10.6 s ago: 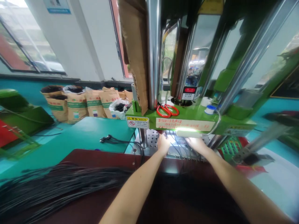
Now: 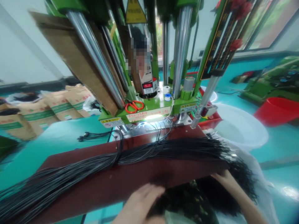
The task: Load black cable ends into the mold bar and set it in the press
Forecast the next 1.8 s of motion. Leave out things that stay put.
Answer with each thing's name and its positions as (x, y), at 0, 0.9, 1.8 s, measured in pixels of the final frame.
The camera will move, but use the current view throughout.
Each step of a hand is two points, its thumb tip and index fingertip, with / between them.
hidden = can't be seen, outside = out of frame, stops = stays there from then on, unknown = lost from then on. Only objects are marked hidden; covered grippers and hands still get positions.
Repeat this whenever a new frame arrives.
right hand: (210, 169)/(210, 164) (214, 180)/(206, 180) (224, 128)/(215, 119)

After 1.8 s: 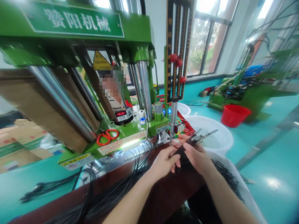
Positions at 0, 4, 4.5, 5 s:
bunch of black cables with metal ends: (186, 148) (190, 155) (196, 152) (190, 177)
right hand: (186, 143)/(180, 136) (192, 149)/(192, 151) (194, 146)/(194, 147) (183, 171)/(183, 180)

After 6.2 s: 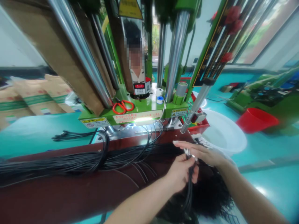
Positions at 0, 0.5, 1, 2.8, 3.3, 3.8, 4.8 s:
metal mold bar: hidden (166, 129) (178, 144) (180, 144) (177, 146) (178, 147) (175, 152)
bunch of black cables with metal ends: (191, 169) (173, 159) (174, 170) (166, 166) (171, 174) (168, 169) (168, 171)
left hand: (196, 154)/(195, 160) (175, 143)/(175, 149) (183, 155)/(177, 159) (168, 147)/(170, 151) (179, 157)/(176, 163) (168, 147)/(167, 152) (165, 145)/(168, 154)
right hand: (189, 148)/(178, 142) (170, 132)/(164, 129) (187, 155)/(182, 150) (188, 155)/(185, 150) (186, 158)/(182, 152) (186, 158)/(182, 152) (185, 161)/(180, 154)

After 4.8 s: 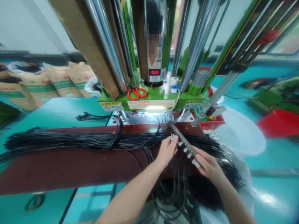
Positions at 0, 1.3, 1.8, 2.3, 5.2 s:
metal mold bar: (185, 143) (183, 145) (182, 147) (186, 134) (170, 129)
bunch of black cables with metal ends: (177, 159) (174, 166) (174, 167) (181, 153) (168, 140)
left hand: (176, 135)/(178, 144) (172, 137)/(170, 147) (172, 137)/(169, 147) (166, 142)/(167, 145) (164, 109)/(165, 106)
right hand: (195, 153)/(190, 146) (195, 154)/(188, 148) (195, 159)/(188, 149) (199, 140)/(196, 135) unknown

